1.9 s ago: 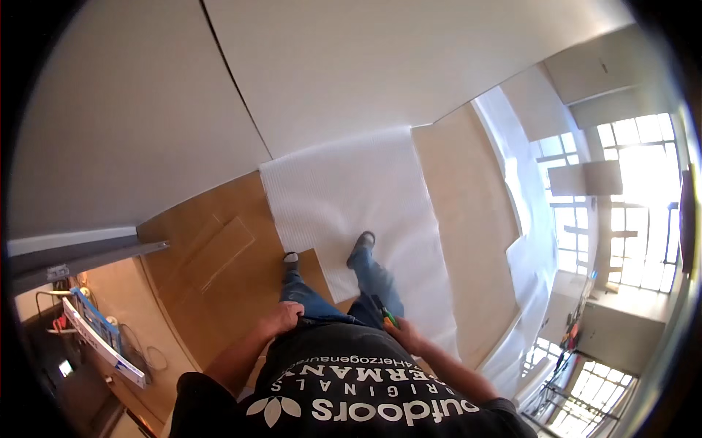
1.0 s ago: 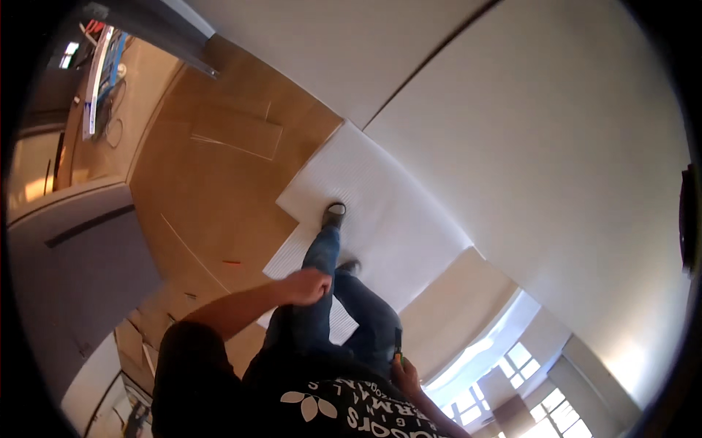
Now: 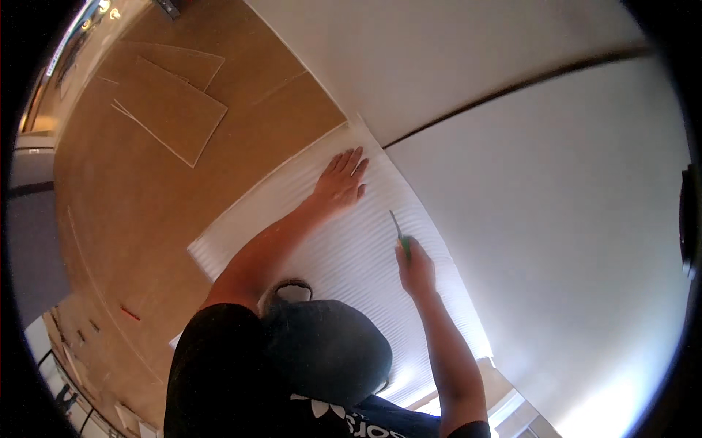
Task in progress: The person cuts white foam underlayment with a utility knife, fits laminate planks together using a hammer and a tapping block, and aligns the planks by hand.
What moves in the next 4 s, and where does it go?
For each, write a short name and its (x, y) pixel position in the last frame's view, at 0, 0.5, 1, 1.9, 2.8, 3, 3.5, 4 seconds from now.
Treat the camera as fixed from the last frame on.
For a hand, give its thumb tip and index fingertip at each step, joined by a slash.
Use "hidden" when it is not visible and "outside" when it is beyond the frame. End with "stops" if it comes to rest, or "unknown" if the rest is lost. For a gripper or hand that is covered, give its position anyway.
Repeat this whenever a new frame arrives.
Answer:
green utility knife: (405, 242) (378, 173) (382, 163) (428, 240) (436, 263) (432, 272) (469, 312) (462, 293)
white foam offcut strip: hidden hidden (384, 157) (384, 157) (400, 190) (406, 202) (426, 215) (468, 282)
left hand: (361, 184)/(362, 157) (362, 167)/(361, 145) (358, 164)/(364, 136) (355, 161)/(357, 138) (433, 238)/(422, 232) (423, 231)/(406, 231) (406, 204)/(388, 204) (465, 277)/(444, 283)
right hand: (398, 247)/(406, 237) (376, 180)/(370, 155) (378, 177)/(371, 149) (425, 252)/(419, 227) (439, 280)/(436, 259) (435, 289)/(434, 268) (470, 324)/(473, 311) (465, 309)/(467, 296)

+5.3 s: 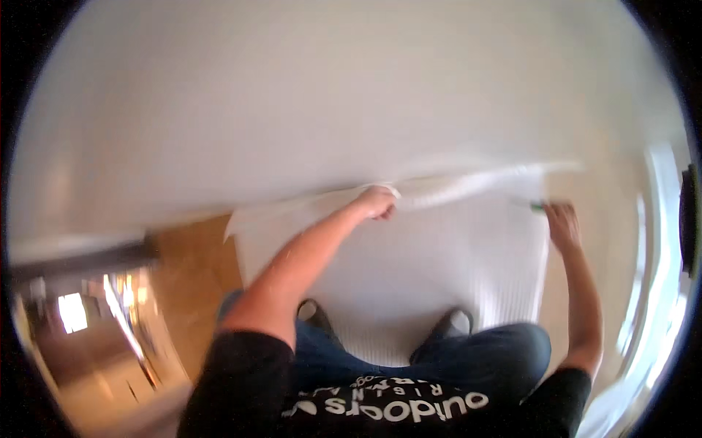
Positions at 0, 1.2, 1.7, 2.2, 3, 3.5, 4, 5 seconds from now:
green utility knife: (537, 206) (319, 243) (318, 230) (270, 242) stops
white foam offcut strip: (393, 192) (222, 222) (197, 258) (313, 426) (108, 394) hidden hidden hidden
left hand: (394, 200)/(392, 207) (247, 221)/(231, 216) (203, 257)/(201, 258) (323, 431)/(325, 433) (102, 399)/(103, 383) outside outside (130, 407)/(135, 408)
right hand: (552, 214)/(544, 203) (331, 245)/(323, 234) (324, 236)/(319, 224) (307, 239)/(313, 229) (109, 391)/(118, 386) (104, 313)/(106, 308) (133, 401)/(136, 398) outside/(161, 437)

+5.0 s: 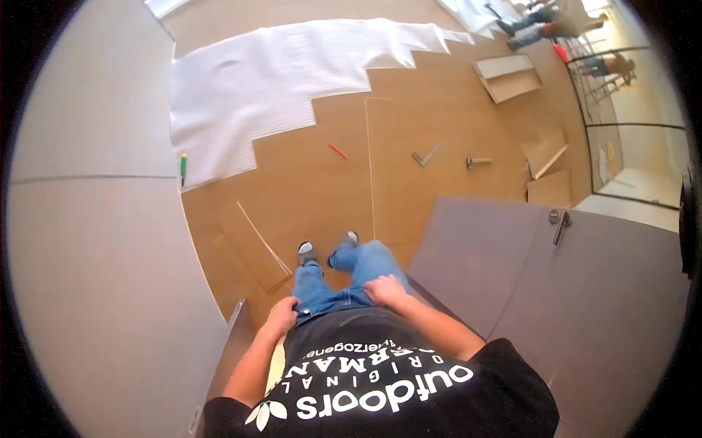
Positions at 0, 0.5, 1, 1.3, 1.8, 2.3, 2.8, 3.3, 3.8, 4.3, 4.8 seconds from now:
claw hammer with yellowish handle: (477, 162) (477, 162) (477, 162) (477, 162) (477, 162) (477, 165) (385, 111) (306, 150) (277, 147) (256, 151) (221, 158)
left hand: (294, 310)/(298, 303) (285, 265)/(293, 267) (287, 131)/(292, 131) (309, 121)/(308, 124) (291, 120)/(287, 121) (309, 123)/(311, 122) (316, 140)/(316, 134) (309, 165)/(296, 158) (220, 176)/(221, 177) (196, 181)/(195, 182) (200, 177)/(198, 179)
right hand: (367, 291)/(368, 289) (386, 237)/(387, 248) (407, 181)/(407, 184) (405, 192)/(409, 195) (470, 167)/(479, 170) (466, 164)/(471, 165) (391, 122)/(391, 116) (317, 151)/(306, 147) (276, 156)/(274, 150) (252, 160)/(253, 155) (220, 166)/(222, 160)

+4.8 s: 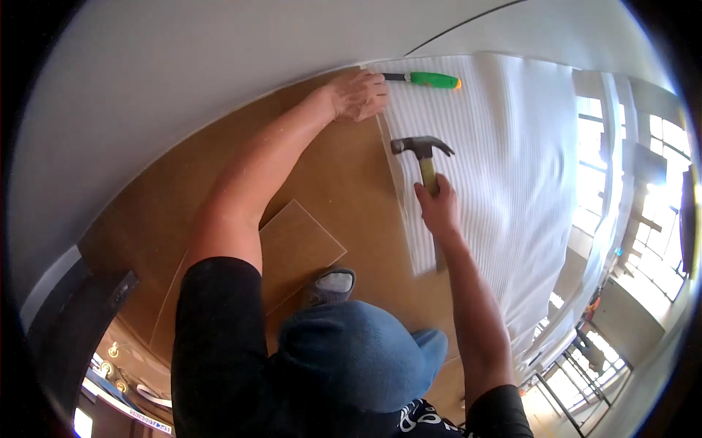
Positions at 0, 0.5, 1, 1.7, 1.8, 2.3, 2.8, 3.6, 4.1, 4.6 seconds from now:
claw hammer with yellowish handle: (428, 175) (420, 155) (424, 152) (423, 151) (423, 149) (419, 148) (440, 134) (426, 140) (426, 142) (430, 146)
right hand: (417, 185)/(428, 184) (411, 162)/(422, 160) (415, 160)/(424, 157) (413, 158)/(423, 149) (415, 157)/(426, 148) (413, 156)/(425, 149) (429, 137)/(438, 142) (418, 149)/(430, 140) (417, 150)/(429, 144) (418, 153)/(429, 146)

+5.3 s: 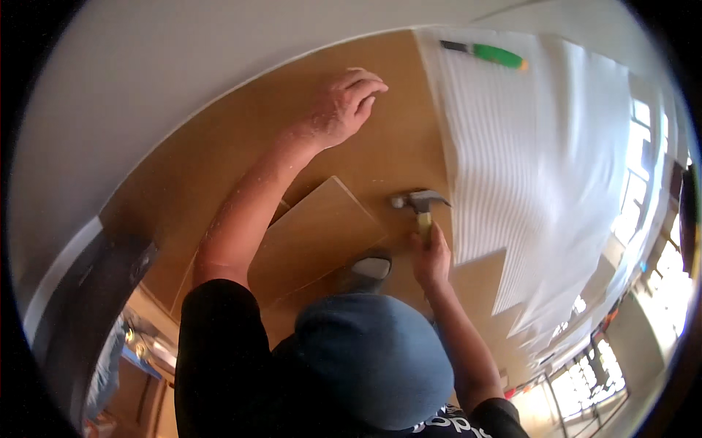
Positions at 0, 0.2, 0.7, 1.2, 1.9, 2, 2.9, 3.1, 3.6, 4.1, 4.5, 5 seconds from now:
green utility knife: (489, 54) (489, 54) hidden hidden (480, 48) (470, 45) (184, 208) (172, 238) hidden hidden hidden (160, 233)
claw hammer with yellowish handle: (424, 226) (421, 231) (421, 231) (421, 231) (419, 223) (425, 237) hidden hidden (484, 309) (466, 333) (489, 320) (489, 320)
short brown laminate plank: (307, 243) (307, 243) (307, 243) (307, 243) (307, 243) (307, 243) (307, 243) (307, 243) (307, 243) (307, 243) (307, 243) (247, 273)
left hand: (368, 93)/(380, 85) (413, 92)/(424, 92) (440, 134)/(440, 134) (420, 141)/(442, 137) (495, 68)/(495, 60) (497, 60)/(493, 52) (187, 210)/(177, 196) (188, 227)/(175, 216) (251, 221)/(234, 205) (350, 257)/(345, 228) (362, 272)/(361, 239) (226, 253)/(195, 227)
right hand: (417, 236)/(430, 219) (440, 208)/(446, 196) (443, 150)/(442, 146) (438, 159)/(442, 148) (413, 253)/(426, 242) (424, 266)/(437, 254) (466, 319)/(460, 321) (466, 314)/(460, 316) (457, 313)/(456, 312) (424, 331)/(424, 330) (394, 344)/(386, 342) (403, 339)/(397, 332)

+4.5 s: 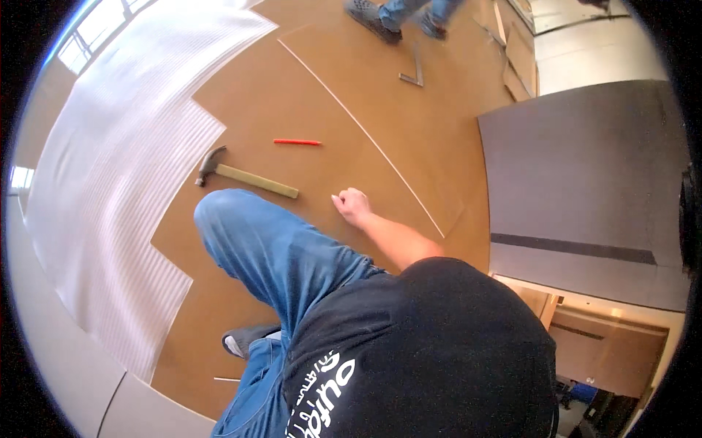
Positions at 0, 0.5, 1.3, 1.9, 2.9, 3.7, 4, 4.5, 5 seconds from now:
short brown laminate plank: (223, 392) (279, 405) (258, 422) (108, 415) (137, 364) (118, 317) (119, 306) (116, 303) (114, 302)
left hand: (254, 317)/(241, 319) (305, 392)/(302, 409) (306, 398)/(309, 394) (142, 395)/(140, 388) (157, 364)/(168, 369) (131, 331)/(119, 328) (134, 328)/(120, 321) (119, 318)/(121, 331) (118, 315)/(119, 330)
right hand: (334, 197)/(341, 202) (320, 194)/(320, 200) (336, 191)/(343, 195) (98, 327)/(99, 309) (136, 283)/(136, 272) (179, 272)/(183, 264) (177, 272)/(183, 268) (173, 273)/(178, 268) (173, 272)/(176, 269)

